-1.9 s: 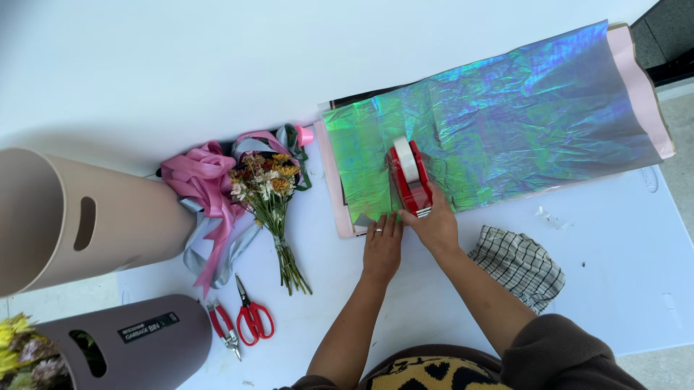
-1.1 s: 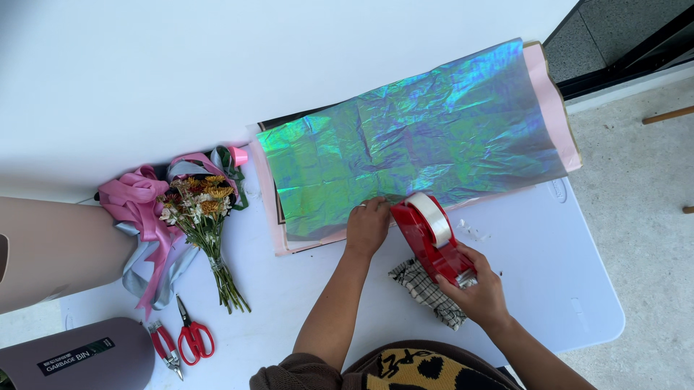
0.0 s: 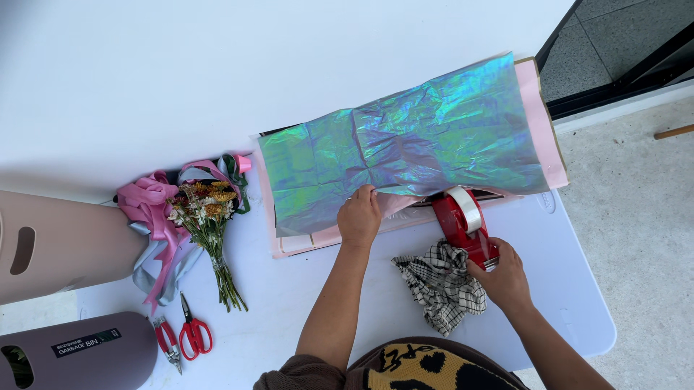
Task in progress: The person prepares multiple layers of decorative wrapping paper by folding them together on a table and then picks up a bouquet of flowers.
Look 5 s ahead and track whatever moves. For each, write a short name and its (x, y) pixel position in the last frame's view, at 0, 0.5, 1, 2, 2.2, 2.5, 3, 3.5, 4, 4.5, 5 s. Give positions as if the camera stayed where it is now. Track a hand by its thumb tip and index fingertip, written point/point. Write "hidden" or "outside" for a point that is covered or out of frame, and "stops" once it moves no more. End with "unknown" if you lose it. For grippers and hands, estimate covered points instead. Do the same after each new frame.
iridescent wrapping sheet with grey back: (399, 148) (394, 160) (378, 156) (241, 319) (224, 308) (205, 275) (146, 313) (294, 354) (266, 357) (168, 299) (330, 339)
pink wrapping sheet: (540, 121) (529, 132) (395, 212) (345, 200) (316, 183) (370, 198) (194, 184) (251, 278) (273, 284) (264, 305) (297, 281)
left hand: (373, 194)/(371, 192) (373, 194)/(369, 191) (322, 191)/(321, 187) (239, 324)/(240, 316) (215, 319)/(218, 312) (180, 332)/(186, 326) (230, 323)/(247, 310) (282, 345)/(299, 340) (280, 342)/(298, 351) (273, 333)/(282, 323) (298, 337)/(320, 336)
right hand: (464, 264)/(490, 241) (394, 206)/(405, 208) (408, 220)/(411, 221) (351, 297)/(349, 297) (359, 286)/(353, 284) (326, 321)/(322, 336) (269, 344)/(270, 357) (295, 324)/(291, 323) (287, 331)/(280, 323) (278, 389)/(273, 345) (319, 327)/(312, 333)

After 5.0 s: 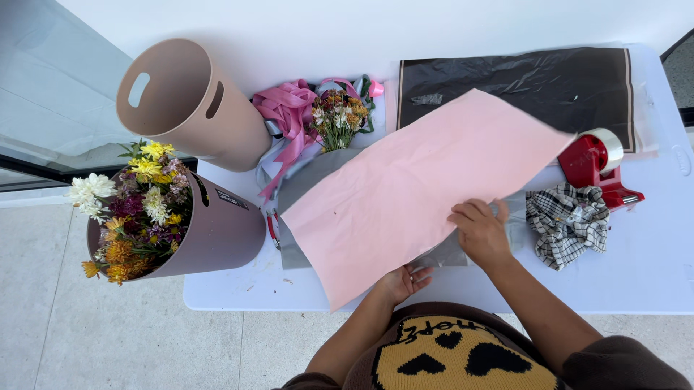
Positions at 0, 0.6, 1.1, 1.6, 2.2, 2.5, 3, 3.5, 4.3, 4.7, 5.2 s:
iridescent wrapping sheet with grey back: (439, 251) (393, 253) (393, 257) (384, 263) (383, 272) (379, 254) stops
pink wrapping sheet: (418, 193) (421, 192) (407, 196) (398, 200) (401, 203) (401, 202) (399, 201) (409, 200) (425, 180) (408, 174) (413, 195)
left hand: (398, 251)/(421, 254) (415, 263)/(411, 294) (404, 265)/(404, 262) (396, 276)/(397, 260) (388, 289)/(391, 280) (379, 271)/(383, 247) (382, 272)/(389, 241) (383, 267)/(379, 253) (383, 276)/(387, 255) (381, 280)/(375, 248) (383, 280)/(374, 252)
right hand: (462, 215)/(451, 221) (452, 224)/(443, 205) (434, 242)/(420, 220) (418, 264)/(409, 230) (414, 258)/(410, 249) (415, 261)/(414, 253) (423, 258)/(436, 238) (431, 257)/(441, 252) (468, 210)/(471, 215) (440, 219)/(446, 221) (430, 256)/(434, 255)

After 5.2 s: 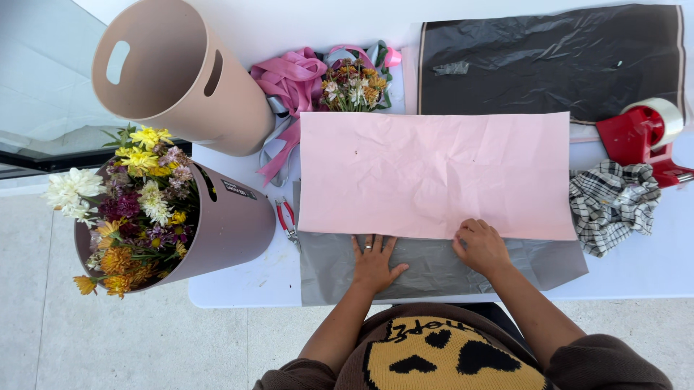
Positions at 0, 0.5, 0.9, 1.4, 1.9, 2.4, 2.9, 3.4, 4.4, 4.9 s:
pink wrapping sheet: (436, 174) (432, 169) (427, 159) (425, 153) (429, 162) (424, 160) (424, 158) (425, 159) (428, 158) (428, 154)
left hand: (407, 267)/(395, 237) (403, 251)/(382, 231) (372, 206)/(375, 212) (369, 199)/(370, 201) (380, 217)/(379, 224) (377, 221)/(378, 231) (379, 225)/(380, 236) (411, 240)/(418, 232) (405, 241)/(406, 235) (407, 245)/(416, 228)
right hand: (456, 240)/(461, 238) (476, 233)/(472, 228) (476, 212)/(472, 206) (482, 203)/(482, 200) (472, 221)/(477, 219) (462, 218)/(475, 210) (461, 218)/(471, 206) (458, 219)/(464, 222) (486, 215)/(499, 212) (435, 248)/(426, 230)

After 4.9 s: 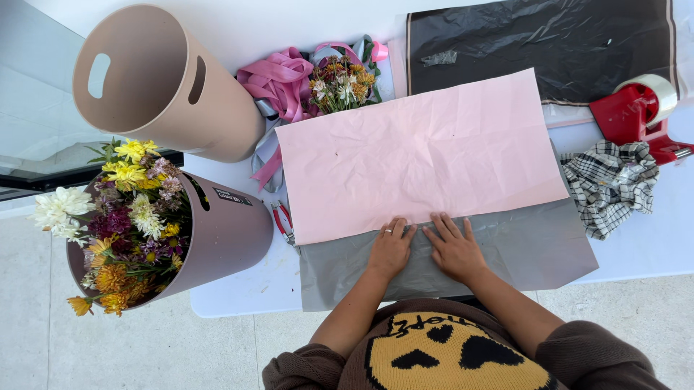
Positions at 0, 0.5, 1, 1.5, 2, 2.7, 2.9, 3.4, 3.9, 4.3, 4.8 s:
left hand: (407, 245)/(415, 227) (406, 240)/(410, 217) (418, 241)/(410, 213) (422, 231)/(412, 206) (399, 229)/(383, 204) (341, 164)/(338, 156) (345, 155)/(340, 147) (344, 156)/(339, 156) (388, 177)/(391, 178) (445, 193)/(452, 176) (450, 201)/(451, 181)
right hand: (436, 247)/(425, 229) (443, 235)/(442, 211) (439, 238)/(443, 209) (424, 227)/(424, 204) (443, 220)/(454, 195) (366, 208)/(356, 195) (365, 204)/(355, 188) (363, 206)/(355, 190) (398, 178)/(391, 183) (458, 177)/(455, 182) (460, 141)/(462, 142)

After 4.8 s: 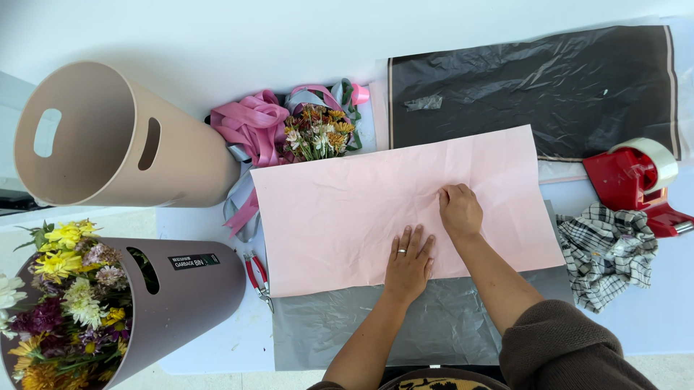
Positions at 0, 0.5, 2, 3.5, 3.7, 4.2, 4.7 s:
iridescent wrapping sheet with grey back: (434, 314) (434, 314) (434, 314) (434, 314) (434, 314) (434, 314) (419, 319)
black and white checkered cloth: (605, 256) (605, 256) (621, 280) (637, 276) (633, 277) (654, 248) (646, 250)
left hand: (430, 260)/(431, 237) (449, 261)/(454, 244) (560, 269)/(556, 251) (623, 218)/(600, 220) (603, 294)/(576, 257) (588, 257)/(596, 245) (463, 293)/(446, 263)
right hand: (442, 192)/(445, 193) (508, 246)/(512, 249) (635, 298)/(633, 274) (656, 209)/(669, 203) (608, 279)/(624, 271) (630, 259)/(639, 243) (477, 299)/(465, 275)

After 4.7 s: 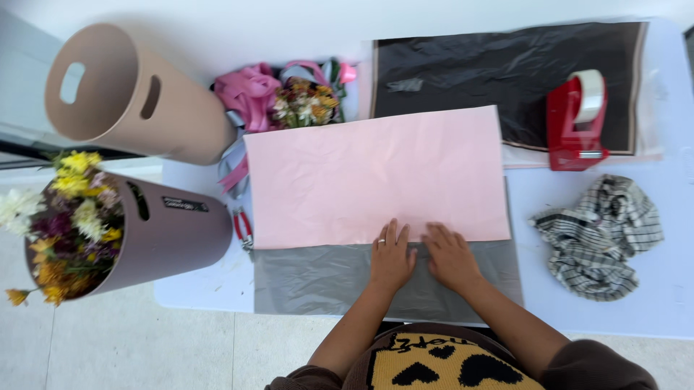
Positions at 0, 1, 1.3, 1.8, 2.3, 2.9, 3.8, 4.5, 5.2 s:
iridescent wrapping sheet with grey back: (374, 273) (382, 275) (381, 276) (393, 270) (389, 259) (386, 256) (385, 224) (385, 225) (391, 229)
pink wrapping sheet: (377, 181) (394, 178) (393, 180) (390, 175) (389, 164) stops
left hand: (415, 254)/(404, 226) (332, 255)/(327, 230) (350, 268)/(351, 238) (369, 273)/(369, 252) (378, 283)/(381, 263) (366, 306)/(378, 247) (367, 220)/(363, 210) (376, 235)/(373, 209) (329, 247)/(314, 220)
right hand: (430, 262)/(423, 240) (372, 259)/(379, 240) (372, 265)/(378, 240) (414, 254)/(413, 238) (388, 289)/(390, 267) (395, 279)/(390, 258) (389, 232)/(388, 214) (382, 242)/(387, 214) (396, 244)/(413, 216)

